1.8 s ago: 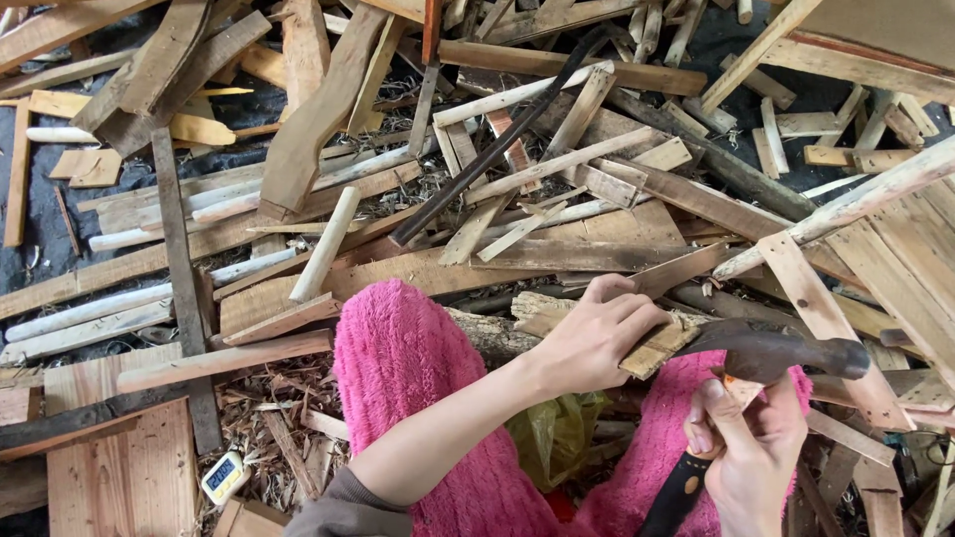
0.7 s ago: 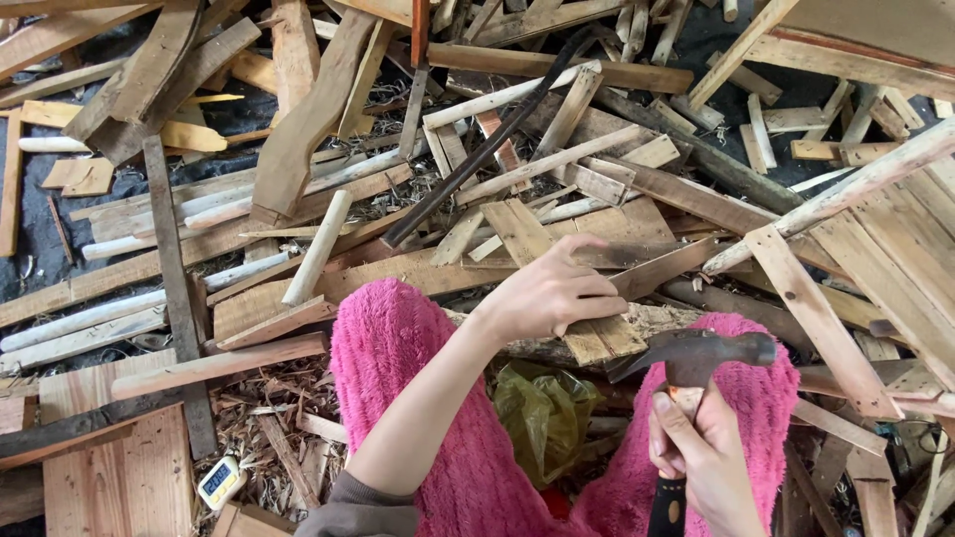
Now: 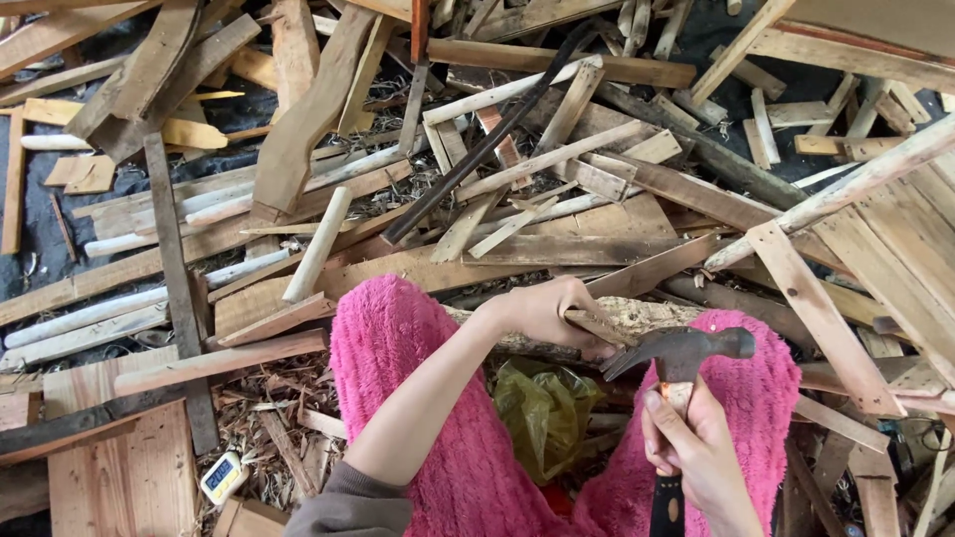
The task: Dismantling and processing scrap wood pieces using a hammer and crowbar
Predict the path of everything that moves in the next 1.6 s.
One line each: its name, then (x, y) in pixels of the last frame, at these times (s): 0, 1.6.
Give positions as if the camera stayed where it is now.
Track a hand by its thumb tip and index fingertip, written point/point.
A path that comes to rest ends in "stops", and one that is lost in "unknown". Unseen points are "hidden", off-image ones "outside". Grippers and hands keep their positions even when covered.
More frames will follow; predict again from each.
left hand: (605, 355)/(618, 349) (514, 184)/(578, 206)
right hand: (652, 397)/(650, 398) (641, 365)/(604, 374)

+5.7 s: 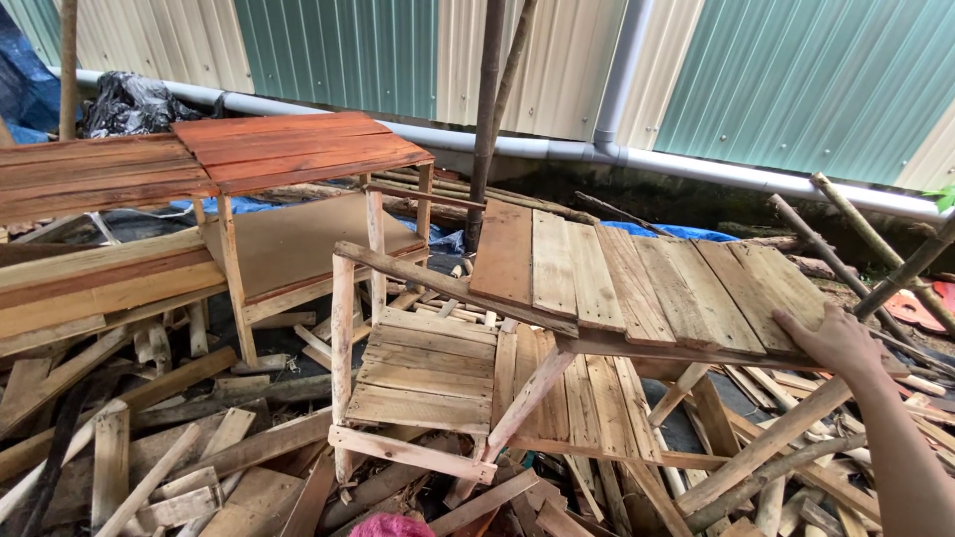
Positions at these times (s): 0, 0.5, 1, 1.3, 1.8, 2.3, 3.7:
thin brown wooden slat: (310, 500) (310, 500) (335, 492) (347, 489) (366, 483) (370, 482) (328, 516)
right hand: (776, 313)/(829, 309) (770, 303)/(796, 302) (566, 490)/(535, 436) outside (346, 493)/(365, 453) (348, 499)/(384, 470) outside/(289, 517)

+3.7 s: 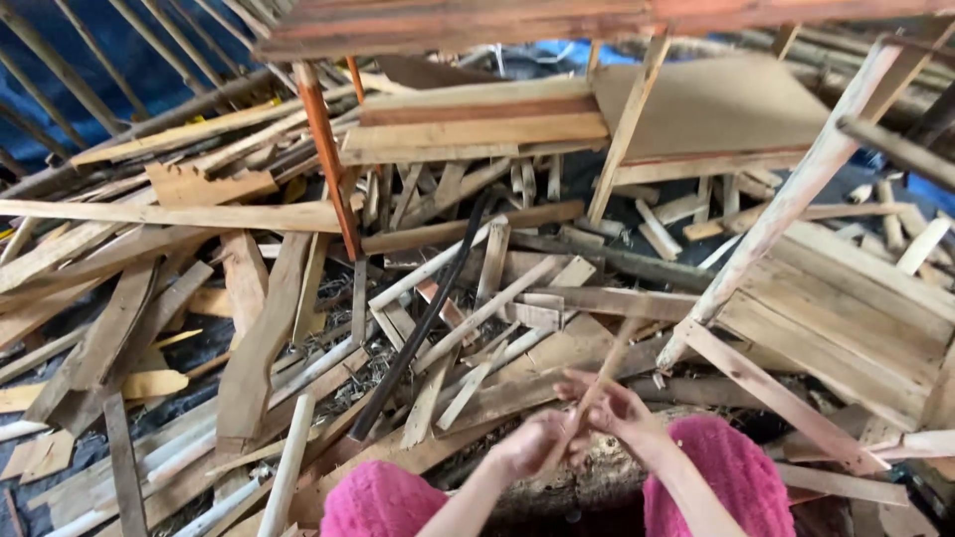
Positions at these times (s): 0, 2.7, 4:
thin brown wooden slat: (591, 394) (718, 229) (356, 409)
left hand: (572, 415)/(585, 422) (615, 374)/(621, 388) (316, 387)/(323, 375)
right hand: (587, 414)/(573, 378) (793, 272)/(787, 252) (538, 534)/(530, 528)

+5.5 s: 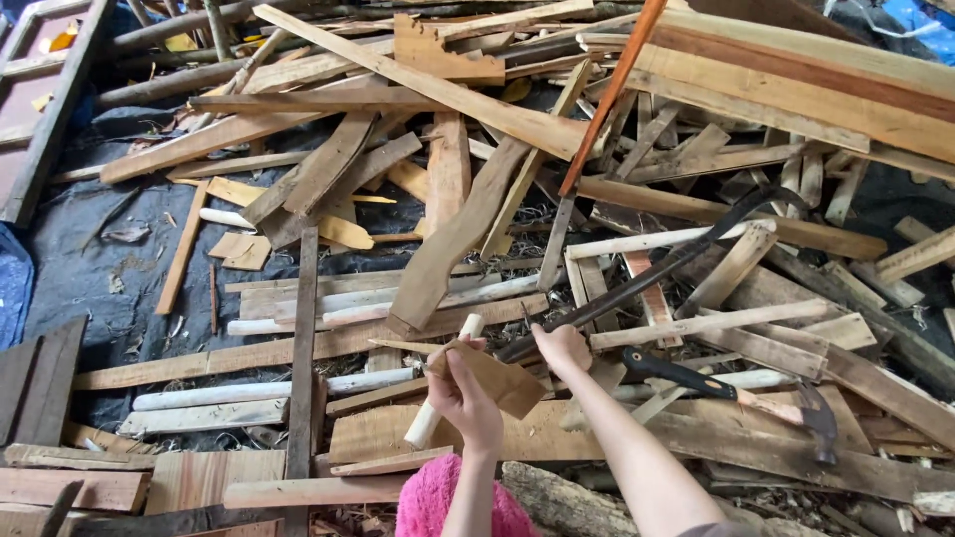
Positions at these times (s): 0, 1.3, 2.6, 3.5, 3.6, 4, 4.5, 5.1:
thin brown wooden slat: (489, 379) (674, 439) outside (815, 520) (812, 533) outside outside outside
long dark crowbar-like blade tool: (649, 279) hidden outside outside outside outside outside outside
left hand: (459, 353)/(468, 341) (664, 353)/(686, 346) outside/(886, 535) (805, 499)/(791, 488) (808, 507)/(796, 486) (790, 529)/(794, 516) outside/(816, 530) (828, 536)/(813, 518)

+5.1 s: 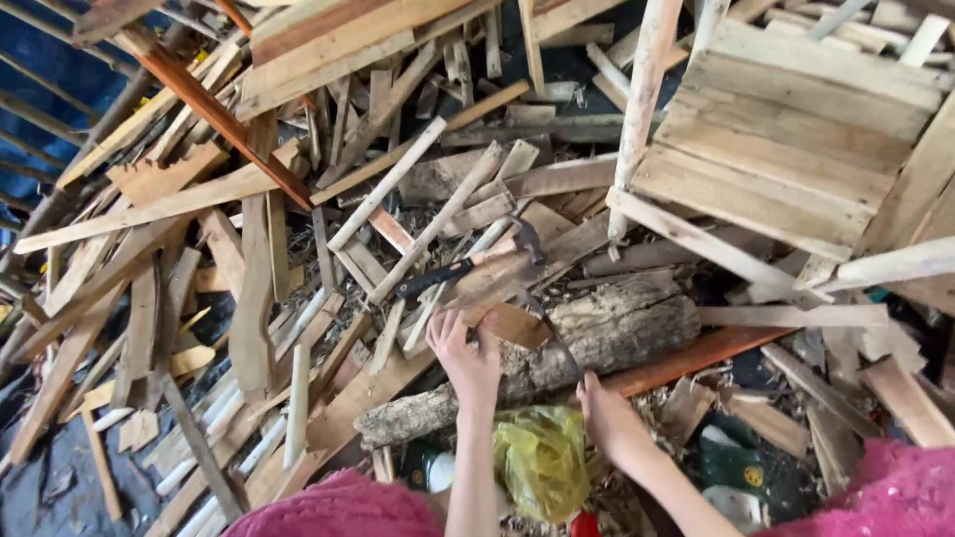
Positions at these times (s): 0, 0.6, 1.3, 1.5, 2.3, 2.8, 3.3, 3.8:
thin brown wooden slat: (504, 322) (503, 319) (543, 309) (543, 312) (534, 319) (535, 315) (535, 318) (529, 313)
long dark crowbar-like blade tool: (570, 362) (575, 355) (606, 329) (597, 363) stops
left hand: (498, 314)/(488, 310) (496, 317)/(481, 311) (557, 317)/(561, 308) (562, 306)/(562, 306) (540, 312)/(526, 310) (535, 309)/(525, 308) (549, 312)/(535, 308) (538, 310)/(532, 306)
right hand: (584, 397)/(589, 395) (594, 385)/(586, 391) (617, 396)/(620, 384) (604, 397)/(611, 384) (602, 399)/(604, 402) (605, 396)/(612, 390) (604, 397)/(610, 394) (601, 396)/(594, 409)

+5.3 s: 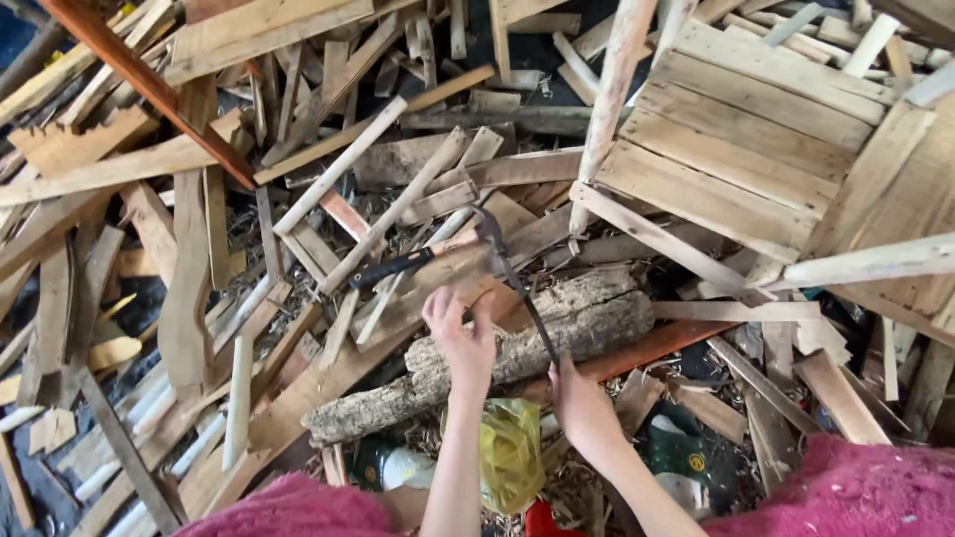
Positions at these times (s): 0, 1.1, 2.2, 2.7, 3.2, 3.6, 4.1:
thin brown wooden slat: (485, 301) (470, 297) (486, 302) (499, 303) (500, 302) (502, 303) (513, 301)
long dark crowbar-like blade tool: (548, 343) (541, 344) (559, 353) (565, 343) (566, 341) (566, 345) (581, 342)
left hand: (490, 298)/(477, 291) (477, 297)/(463, 285) (475, 300)/(467, 295) (504, 301)/(494, 294) (507, 308)/(497, 297) (505, 310)/(498, 297) (496, 303)/(492, 285)
right hand: (562, 386)/(565, 358) (557, 392)/(562, 358) (572, 398)/(571, 382) (580, 397)/(588, 365) (577, 386)/(576, 385) (572, 380)/(579, 390) (593, 384)/(595, 381)

